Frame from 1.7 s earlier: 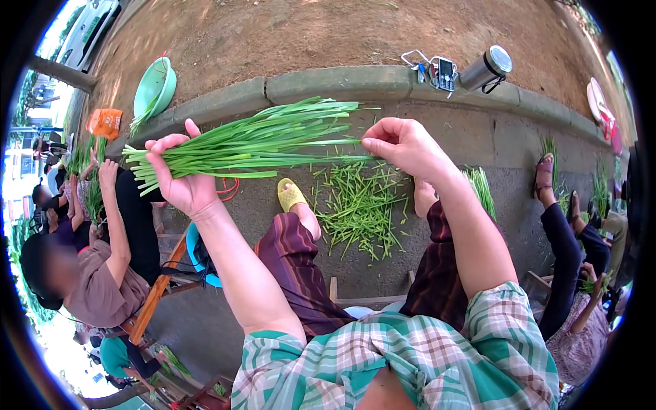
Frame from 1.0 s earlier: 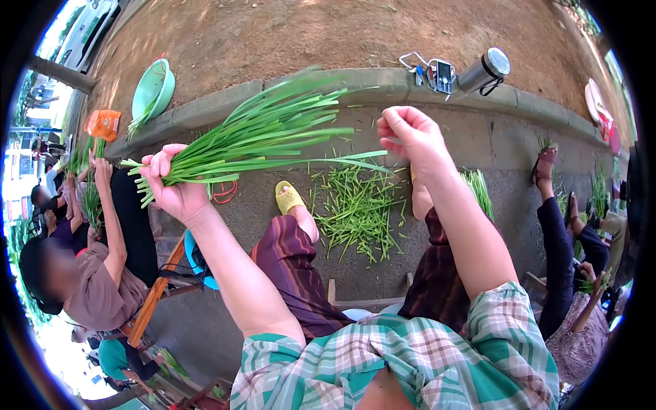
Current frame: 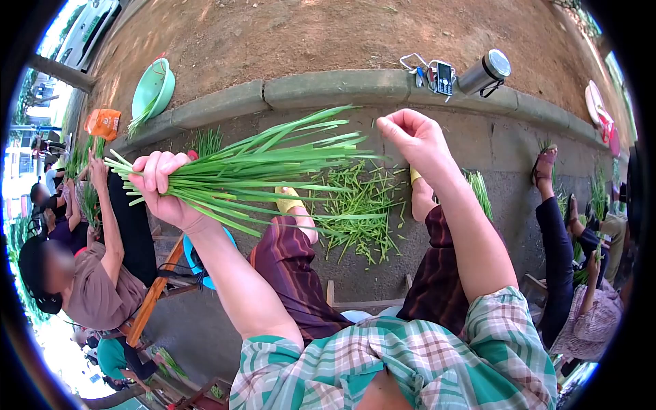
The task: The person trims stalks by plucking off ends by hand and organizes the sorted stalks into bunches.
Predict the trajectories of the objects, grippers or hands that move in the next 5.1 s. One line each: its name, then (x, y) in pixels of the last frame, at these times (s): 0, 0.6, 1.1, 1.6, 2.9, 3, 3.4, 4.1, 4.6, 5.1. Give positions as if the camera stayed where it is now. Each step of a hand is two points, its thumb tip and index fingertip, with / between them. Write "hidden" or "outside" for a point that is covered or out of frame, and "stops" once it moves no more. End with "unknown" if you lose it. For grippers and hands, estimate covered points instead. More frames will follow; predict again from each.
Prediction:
bunch of green stalks: (236, 174) (236, 177) (245, 155) (250, 158) (368, 181) (373, 187) (356, 176) (346, 166) (331, 170) (358, 175)
left hand: (131, 177)/(136, 175) (133, 175)/(139, 172) (147, 154)/(155, 146) (154, 147)/(163, 137) (396, 170)/(395, 163) (402, 174)/(401, 169) (374, 141)/(372, 143) (367, 134)/(362, 135) (343, 153)/(347, 152) (353, 165)/(347, 169)
right hand: (381, 125)/(382, 126) (361, 140)/(356, 139) (368, 134)/(361, 133) (356, 145)/(355, 145) (416, 85)/(383, 86) (418, 78)/(379, 78) (419, 74)/(391, 78) (532, 132)/(524, 124) (456, 219)/(481, 204) (451, 211)/(480, 191)

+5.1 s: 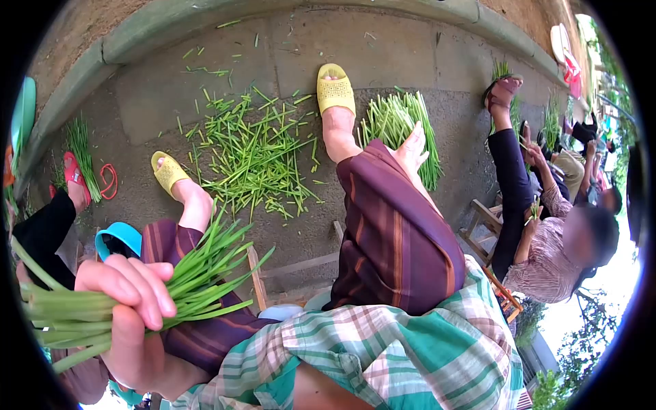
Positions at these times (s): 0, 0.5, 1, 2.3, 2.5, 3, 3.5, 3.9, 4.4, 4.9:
bunch of green stalks: (154, 305) (157, 283) (166, 268) (168, 260) (170, 258) (171, 253) (170, 257) (143, 280) (59, 284) (87, 348)
bunch of green stalks: hidden hidden hidden (407, 132) (410, 133) (406, 135) (424, 141) (474, 146) outside outside
left hand: (126, 314)/(131, 290) (124, 295)/(129, 273) (136, 280)/(138, 262) (156, 267)/(155, 246) (153, 263)/(152, 246) (154, 263)/(151, 242) (154, 263)/(150, 244) (171, 262)/(172, 245) unknown
right hand: (382, 147)/(423, 123) (389, 144)/(414, 130) (391, 142)/(416, 126) (394, 135)/(410, 128) (400, 138)/(412, 132) (399, 141)/(401, 132) (419, 139)/(421, 130) (484, 134)/(476, 119) outside/(116, 409) outside

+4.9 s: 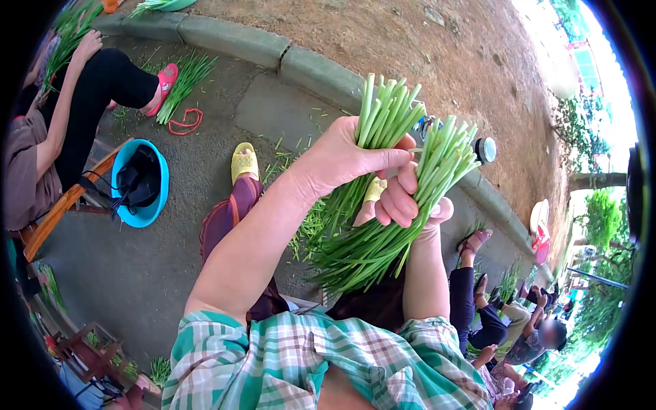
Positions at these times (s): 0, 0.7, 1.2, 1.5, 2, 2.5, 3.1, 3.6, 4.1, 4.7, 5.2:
bunch of green stalks: (369, 154) (325, 162) (352, 167) (359, 162) (325, 141) (218, 87) (248, 168) (263, 184) (293, 147) (298, 142) (269, 97)
bunch of green stalks: (410, 210) (432, 184) (387, 173) hidden hidden hidden hidden hidden hidden hidden hidden
single green stalk: hidden hidden hidden hidden (347, 152) (347, 152) (347, 152) (353, 141) (353, 119) hidden hidden
left hand: (407, 155)/(409, 142) (381, 165)/(375, 161) (397, 131)/(394, 132) (415, 162)/(405, 135) (384, 122)/(381, 109) (246, 39)/(244, 28) (349, 127)/(335, 98) (367, 142)/(356, 114) (354, 113)/(344, 92) (332, 105)/(341, 80) (331, 75)/(327, 62)
right hand: (441, 209)/(414, 187) (440, 160)/(430, 151) (406, 138)/(388, 131) (433, 143)/(393, 121) (385, 174)/(407, 121) (393, 172)/(388, 174) (350, 159)/(351, 161) (348, 148)/(350, 151) (364, 149)/(358, 137) (371, 166)/(368, 154) (445, 227)/(445, 224)

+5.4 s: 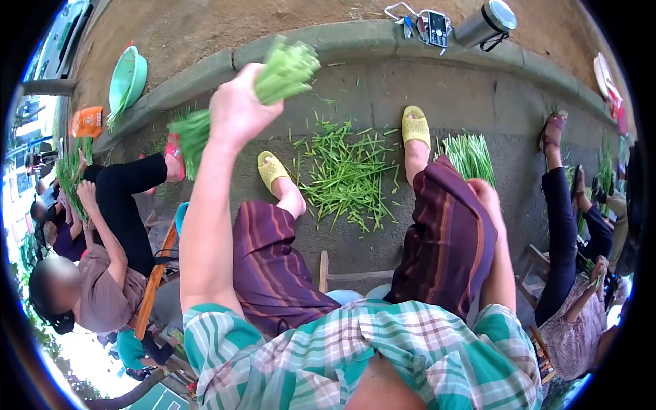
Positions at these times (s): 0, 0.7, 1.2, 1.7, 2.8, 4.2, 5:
bunch of green stalks: (246, 97) (322, 116) stops
bunch of green stalks: hidden hidden hidden hidden (471, 178) (438, 130) (290, 68)
left hand: (278, 98)/(267, 74) (354, 134)/(354, 93) (347, 142)/(356, 118) (359, 124)/(352, 100) (396, 166)/(391, 145) (444, 134)/(433, 120) (299, 76)/(291, 64)
right hand: (468, 186)/(468, 184) (509, 111)/(510, 109) (489, 133)/(490, 130) (462, 190)/(464, 186) (464, 171)/(475, 167) (440, 137)/(441, 131) (442, 149)/(444, 143)

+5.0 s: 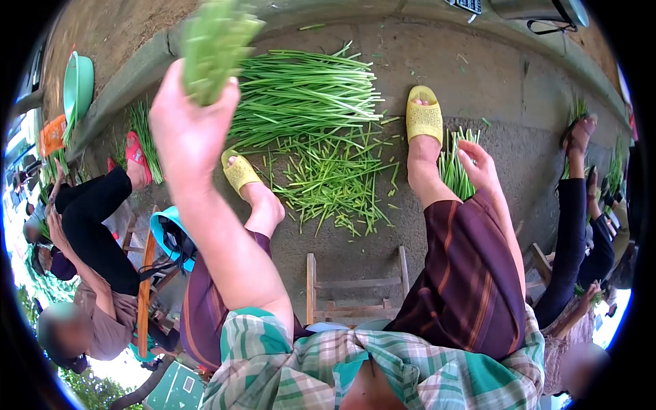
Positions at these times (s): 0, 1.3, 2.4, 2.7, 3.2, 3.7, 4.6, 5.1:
bunch of green stalks: (457, 166) (464, 166) (468, 161) (480, 151) (415, 120) (335, 121) hidden hidden
left hand: (227, 78)/(211, 58) (376, 151)/(366, 108) (379, 152)/(360, 118) (386, 147)/(366, 116) (443, 123)/(434, 99) (317, 86)/(325, 91) (338, 116)/(312, 65) (356, 133)/(325, 85)
right hand: (460, 153)/(461, 142) (486, 166)/(520, 141) (518, 143)/(532, 130) (475, 163)/(485, 150) (412, 130)/(423, 104) (412, 148)/(409, 109) (433, 148)/(431, 139) (432, 148)/(431, 140)

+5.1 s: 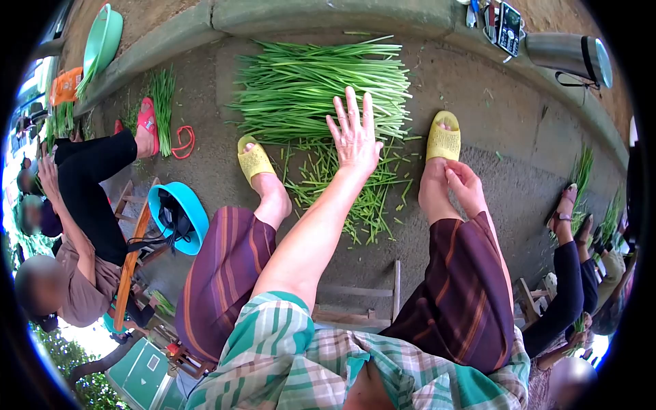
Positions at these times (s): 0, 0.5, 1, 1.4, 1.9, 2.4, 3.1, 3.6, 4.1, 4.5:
single green stalk: hidden hidden hidden hidden hidden hidden hidden (364, 123) (399, 132) (390, 131)
left hand: (381, 144)/(364, 92) (378, 117)/(361, 75) (368, 97)/(359, 78) (377, 133)/(372, 99) (359, 131)/(359, 128) (358, 114)/(358, 110) (394, 107)/(389, 102) (349, 106)/(349, 106) (386, 121)/(385, 121) (380, 117)/(372, 117)
right hand: (448, 171)/(448, 163) (450, 171)/(448, 164) (450, 173)/(448, 166) (449, 173)/(448, 167) (450, 173)/(448, 168) (450, 173)/(449, 167) (451, 175)/(449, 168) (452, 171)/(449, 166) (431, 153)/(423, 137) (439, 156)/(418, 161)

